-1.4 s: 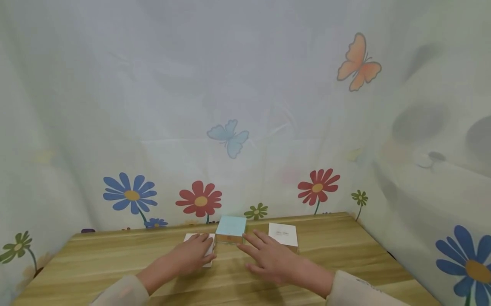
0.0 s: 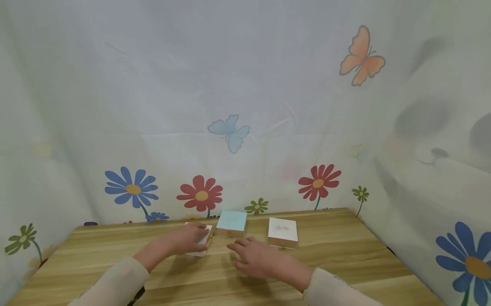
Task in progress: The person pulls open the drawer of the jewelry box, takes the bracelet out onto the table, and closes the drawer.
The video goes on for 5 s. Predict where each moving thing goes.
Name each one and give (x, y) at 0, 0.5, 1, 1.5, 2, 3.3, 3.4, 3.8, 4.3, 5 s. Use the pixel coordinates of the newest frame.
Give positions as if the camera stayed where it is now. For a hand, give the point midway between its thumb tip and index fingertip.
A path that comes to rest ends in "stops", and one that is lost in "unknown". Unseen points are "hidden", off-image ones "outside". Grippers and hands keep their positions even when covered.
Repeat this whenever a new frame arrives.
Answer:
pale pink jewelry box with drawer: (197, 239) (193, 240) (192, 239) (191, 239) (190, 239) (183, 233) (183, 233) (183, 233) (186, 230) (187, 230)
left hand: (205, 238) (198, 242) (193, 241) (188, 234) (188, 235) (185, 229) stops
right hand: (226, 251) (224, 251) (225, 250) (222, 246) (222, 248) (211, 252) (209, 252) (198, 252) (191, 246) (185, 244)

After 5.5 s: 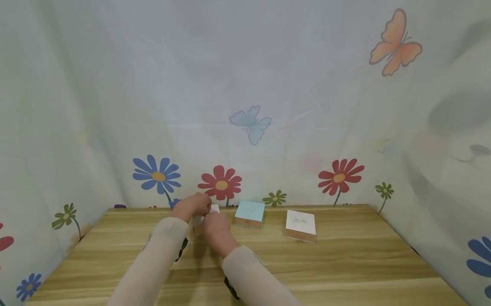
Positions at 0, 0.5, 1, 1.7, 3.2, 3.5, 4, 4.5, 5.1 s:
right hand: (207, 222) (205, 217) (206, 218) (205, 222) (198, 236) (200, 241) (201, 240) (204, 229) (202, 231)

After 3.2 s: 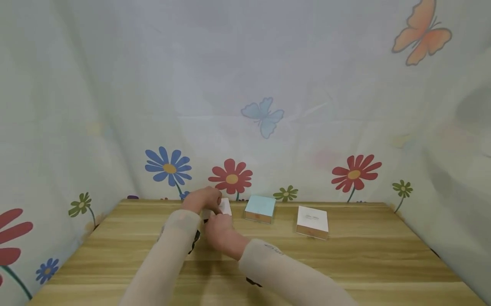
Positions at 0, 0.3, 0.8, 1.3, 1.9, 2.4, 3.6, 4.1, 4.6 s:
right hand: (208, 230) (210, 234) (211, 234) (214, 223) (212, 224) (216, 223) (212, 228) stops

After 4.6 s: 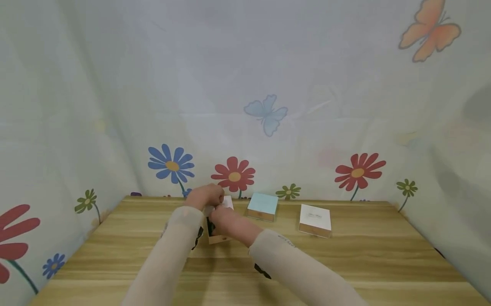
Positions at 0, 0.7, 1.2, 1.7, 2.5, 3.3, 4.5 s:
pale purple bangle bracelet: hidden hidden hidden hidden (233, 208) (230, 219) (222, 257)
left hand: (213, 200) (212, 200) (213, 201) (214, 201) (221, 208) (217, 208) (213, 200)
right hand: (212, 227) (213, 228) (210, 230) (211, 230) (224, 210) (220, 222) (213, 255)

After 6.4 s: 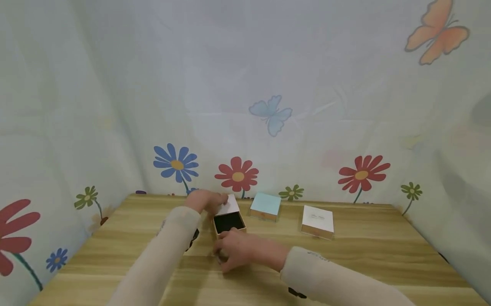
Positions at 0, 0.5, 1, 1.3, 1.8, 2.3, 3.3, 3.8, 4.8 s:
pale purple bangle bracelet: (223, 255) (221, 250) (222, 249) (231, 242) (234, 240) (231, 234) (229, 230) (227, 230) (222, 238)
right hand: (214, 257) (211, 252) (213, 250) (223, 243) (227, 239) (223, 232) (222, 228) (218, 228) (211, 236)

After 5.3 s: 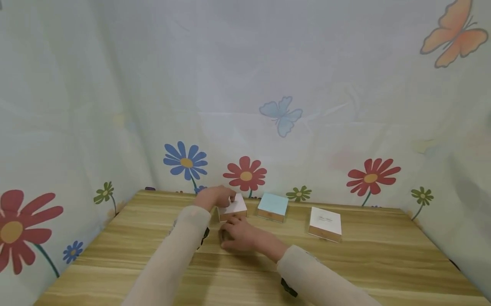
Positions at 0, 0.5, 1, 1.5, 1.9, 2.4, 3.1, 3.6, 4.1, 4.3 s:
left hand: (227, 203) (229, 205) (230, 207) (226, 208) (226, 208) (226, 207) (249, 209) (257, 210) (259, 212) (260, 216)
right hand: (218, 235) (241, 233) (268, 241) (284, 246) (291, 245) (297, 245) (304, 247) (305, 247) (301, 252) (299, 253)

